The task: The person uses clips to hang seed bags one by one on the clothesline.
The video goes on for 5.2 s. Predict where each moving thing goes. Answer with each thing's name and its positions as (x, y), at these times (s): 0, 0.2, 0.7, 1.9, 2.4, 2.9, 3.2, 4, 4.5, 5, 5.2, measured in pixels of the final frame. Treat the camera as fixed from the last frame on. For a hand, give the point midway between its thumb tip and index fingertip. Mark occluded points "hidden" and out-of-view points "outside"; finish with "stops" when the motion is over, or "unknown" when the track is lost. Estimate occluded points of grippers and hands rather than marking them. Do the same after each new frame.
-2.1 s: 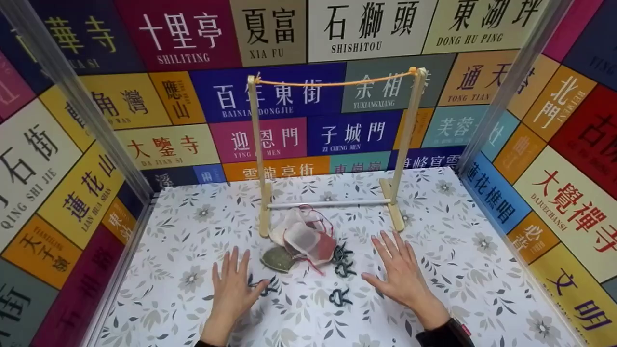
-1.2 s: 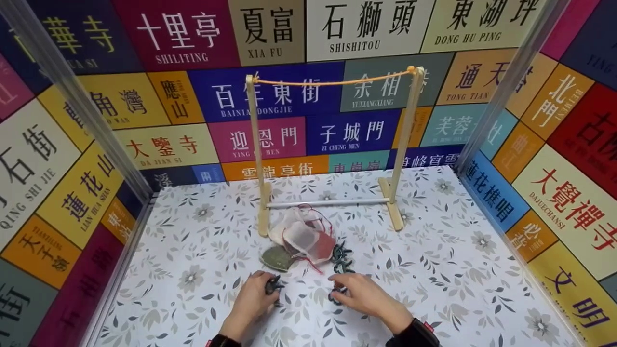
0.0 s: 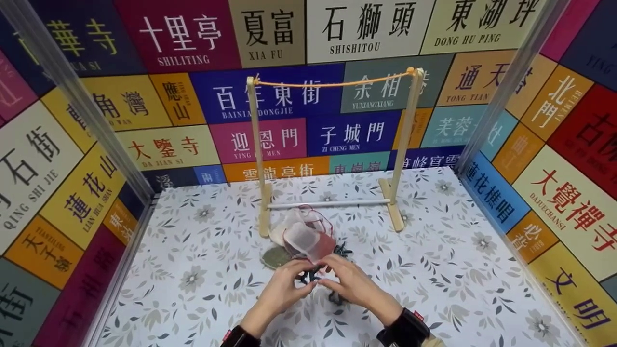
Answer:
dark green clip: (310, 274) (313, 268) (328, 242) (321, 190) (321, 141) (306, 99) (302, 84) (293, 101) (292, 110) stops
mesh bag of red seeds: (313, 242) (313, 242) (308, 239) (312, 229) (299, 189) (287, 156) (292, 135) (302, 122) (290, 131) stops
left hand: (322, 268) (324, 264) (298, 234) (315, 210) (302, 166) (289, 131) (282, 116) (283, 100) (280, 107) (288, 127) (305, 152)
right hand: (324, 268) (326, 262) (338, 237) (331, 186) (332, 136) (313, 91) (310, 77) (300, 91) (301, 99) (316, 129) (324, 157)

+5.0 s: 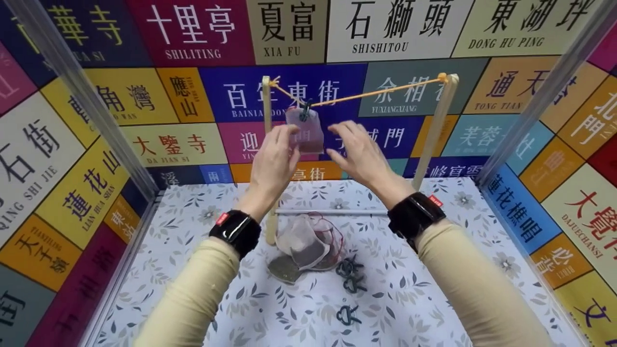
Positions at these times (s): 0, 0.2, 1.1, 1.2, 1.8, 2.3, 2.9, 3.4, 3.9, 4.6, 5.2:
left hand: (304, 135) (321, 162) (342, 286) (344, 296) (351, 308) stops
right hand: (334, 137) (342, 169) (363, 301) (362, 307) (360, 310) (359, 309) (357, 302) (358, 304) (359, 305) stops

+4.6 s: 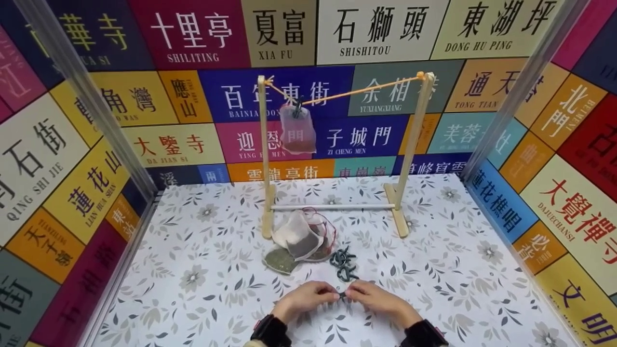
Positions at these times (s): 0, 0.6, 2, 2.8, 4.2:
dark green clip: (342, 296) (342, 295) (342, 194) (349, 128) (329, 107)
mesh bag of black seeds: (302, 239) (302, 239) (303, 238) (315, 198) (320, 133)
left hand: (344, 293) (344, 291) (294, 223) (322, 182) (321, 105)
right hand: (354, 291) (355, 290) (359, 190) (361, 126) (339, 99)

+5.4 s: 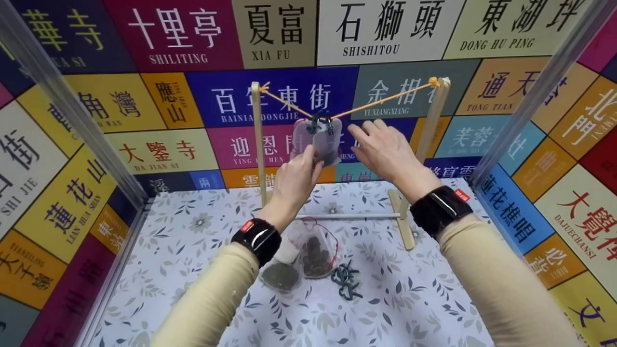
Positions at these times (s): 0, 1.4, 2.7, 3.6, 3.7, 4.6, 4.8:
dark green clip: hidden (343, 275) (329, 287) (331, 286) (329, 285) (335, 272) (338, 270)
left hand: (325, 156) (338, 279) (339, 284) (341, 283) (341, 282) (311, 259) (300, 261)
right hand: (356, 136) (358, 267) (341, 283) (344, 284) (343, 282) (350, 268) (352, 264)

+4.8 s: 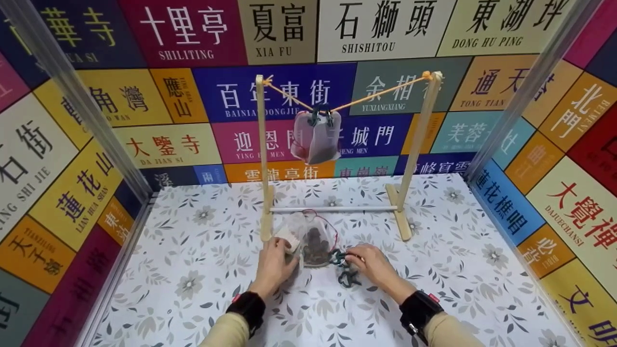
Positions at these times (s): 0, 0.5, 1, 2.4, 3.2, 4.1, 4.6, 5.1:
dark green clip: (337, 257) (338, 258) (340, 256) (340, 252) (325, 251) (344, 225) (360, 163) (361, 113)
mesh bag of green seeds: (281, 266) (288, 266) (284, 273) (291, 277) (303, 280) (304, 264) (320, 231) (342, 186)
left hand: (301, 249) (283, 248) (282, 247) (303, 243) (331, 248) (318, 229) (335, 200) (357, 157)
right hand: (351, 251) (352, 251) (355, 250) (355, 247) (340, 247) (360, 222) (376, 160) (379, 114)

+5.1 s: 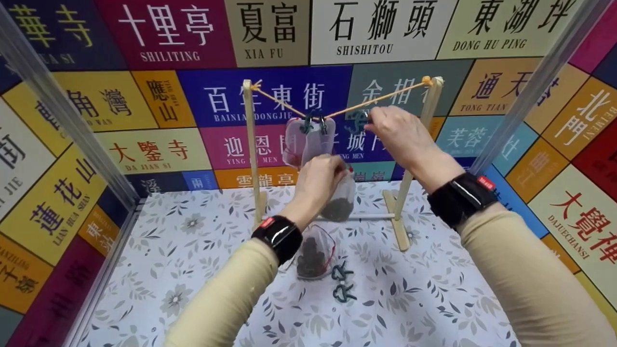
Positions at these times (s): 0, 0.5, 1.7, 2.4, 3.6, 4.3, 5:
mesh bag of green seeds: (336, 198) (344, 162) (345, 148) stops
left hand: (352, 167) (351, 129) (344, 118) (337, 180) (340, 294) stops
right hand: (376, 122) (374, 106) (370, 118) (369, 166) (349, 292) stops

